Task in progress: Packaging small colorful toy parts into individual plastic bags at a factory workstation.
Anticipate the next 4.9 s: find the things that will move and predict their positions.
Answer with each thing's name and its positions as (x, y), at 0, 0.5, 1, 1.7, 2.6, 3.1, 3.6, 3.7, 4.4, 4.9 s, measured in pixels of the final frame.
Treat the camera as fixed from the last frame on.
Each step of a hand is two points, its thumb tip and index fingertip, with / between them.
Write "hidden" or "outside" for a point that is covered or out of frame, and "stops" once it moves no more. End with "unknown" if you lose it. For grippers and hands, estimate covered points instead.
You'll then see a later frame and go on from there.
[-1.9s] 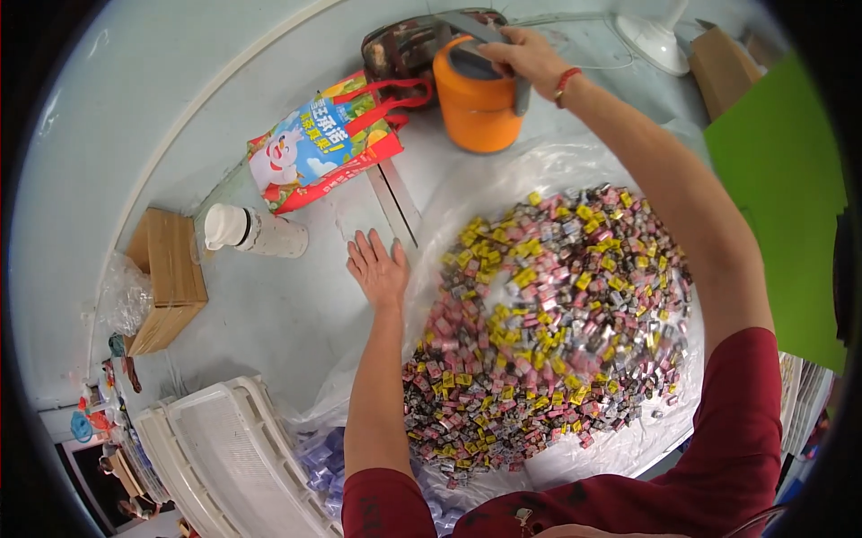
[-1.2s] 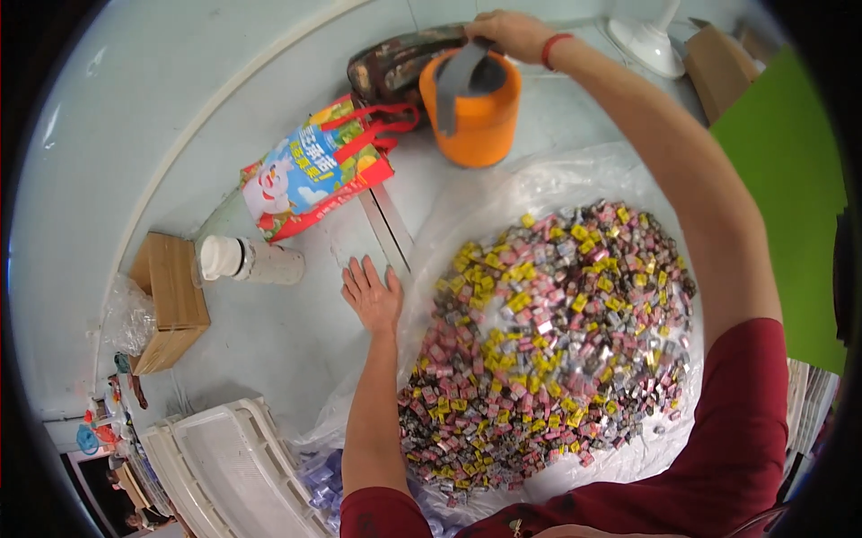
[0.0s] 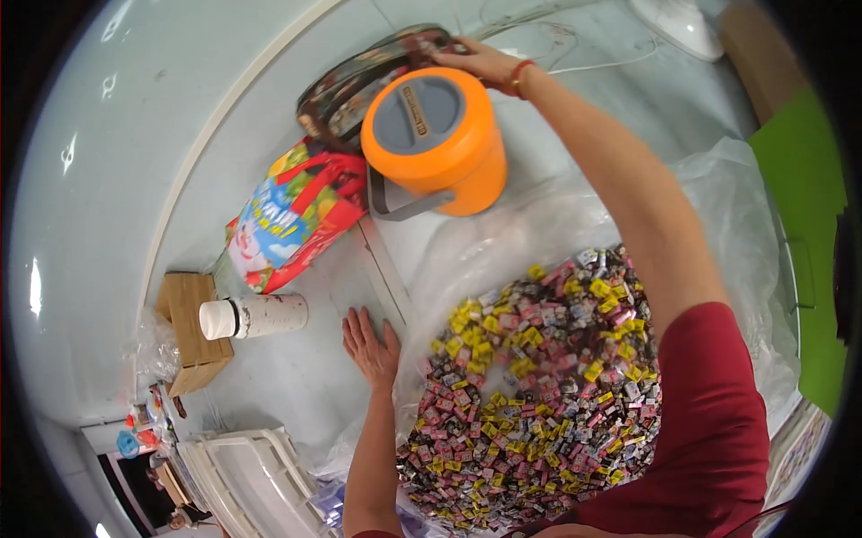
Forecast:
white charger with cable: hidden (506, 57) (506, 57) (506, 57) (506, 57) (519, 52) outside outside outside hidden
white fan power cord with plug: (593, 66) (593, 66) (626, 60) (477, 24) (608, 63) (551, 75) stops
right hand: (426, 59)/(438, 44) (502, 89)/(507, 88) (528, 73)/(538, 73) outside (522, 39)/(521, 23) (508, 59)/(517, 41) outside outside outside outside

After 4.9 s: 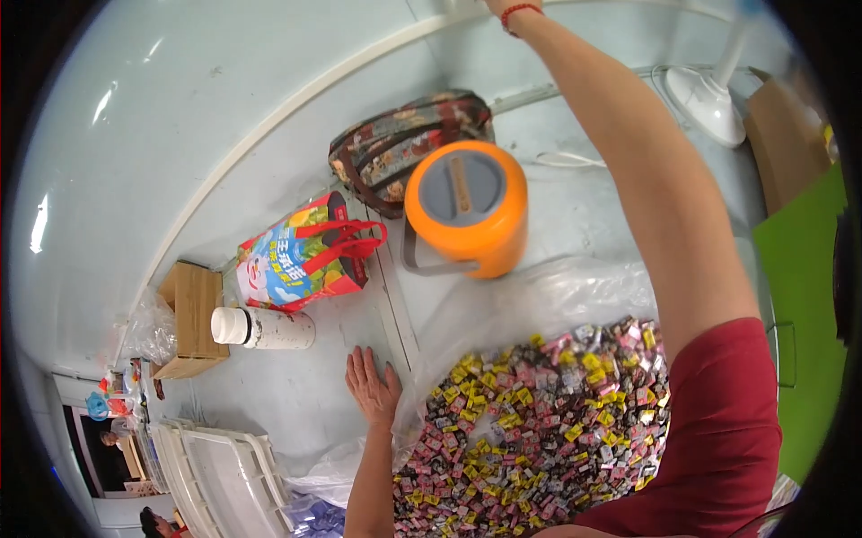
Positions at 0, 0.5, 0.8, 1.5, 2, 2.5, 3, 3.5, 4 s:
white charger with cable: hidden hidden hidden hidden outside outside (508, 279) (524, 300) (542, 293)
right hand: outside outside outside (627, 100)/(630, 97) (682, 52)/(669, 61) (685, 89)/(663, 131) (625, 207)/(599, 231) (638, 198)/(629, 212) (657, 269)/(639, 282)

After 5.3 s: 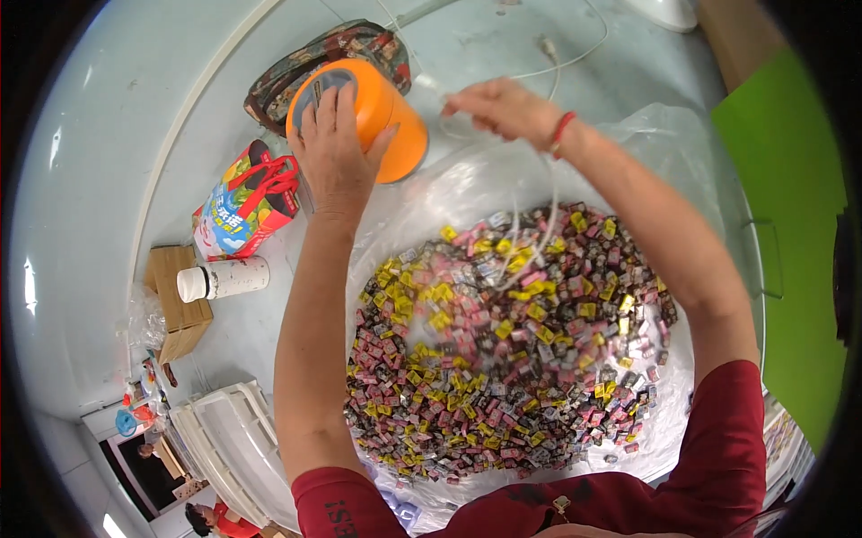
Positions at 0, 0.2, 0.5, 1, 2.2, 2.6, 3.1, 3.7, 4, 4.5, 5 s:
orange insulated lunch pot with grey lid: (364, 118) (364, 117) (373, 120) (369, 120) (351, 124) (352, 123) (366, 122) (349, 120) (347, 120) (346, 121) (357, 120)
white charger with cable: (519, 202) (517, 223) (499, 230) (494, 231) (480, 230) stops
left hand: (384, 131)/(348, 90) (379, 138)/(347, 94) (386, 131)/(341, 84) (381, 126)/(327, 70) (344, 124)/(300, 77) (346, 122)/(300, 77) (369, 129)/(322, 70) (339, 110)/(295, 76) (335, 111)/(291, 78) (334, 112)/(290, 79) (357, 115)/(307, 71)
right hand: (447, 100)/(448, 115) (426, 139)/(431, 151) (458, 134)/(459, 138) (445, 137)/(449, 140) (425, 144)/(426, 148) (426, 142)/(427, 146) (429, 145)/(433, 148) (424, 138)/(423, 139) (423, 138)/(421, 139) (425, 139)/(422, 142) (424, 134)/(428, 143)

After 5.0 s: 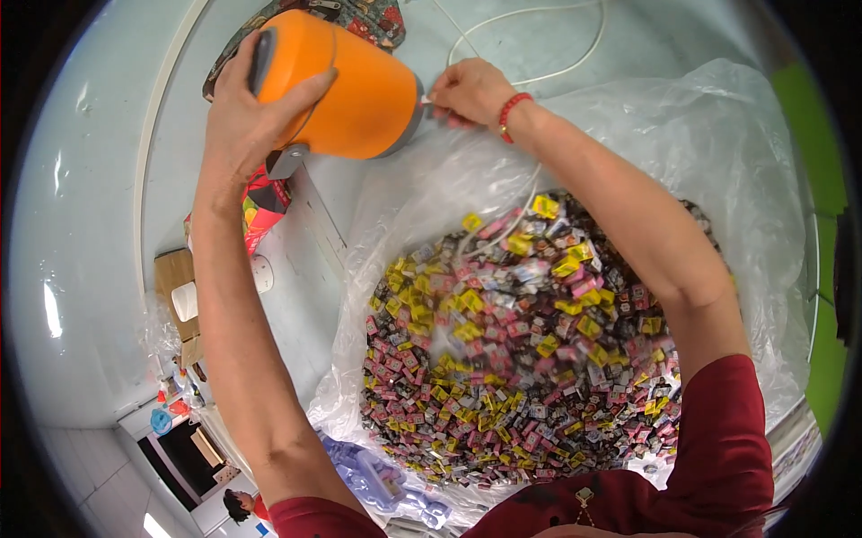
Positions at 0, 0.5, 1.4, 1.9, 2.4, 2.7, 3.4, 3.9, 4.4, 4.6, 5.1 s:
white charger with cable: (505, 215) (492, 217) (454, 121) hidden hidden hidden hidden hidden hidden hidden hidden
pile of small colorful toy parts: (520, 347) (520, 347) (520, 347) (525, 362) (502, 413) (499, 460) outside stops
left hand: (325, 82)/(261, 41) (352, 83)/(274, 31) (472, 349)/(408, 306) (541, 490)/(526, 478) (537, 486)/(531, 483) (542, 486)/(539, 482) (524, 498)/(521, 497) (501, 507)/(499, 505) stops
right hand: (430, 94)/(435, 105) (436, 96)/(438, 99) (554, 339)/(550, 333) (539, 491)/(530, 483) (550, 471)/(539, 469) (592, 458)/(585, 461) (598, 474)/(591, 481) (581, 484)/(576, 483) (592, 495)/(585, 502) (598, 493)/(589, 502) (656, 481)/(657, 481)

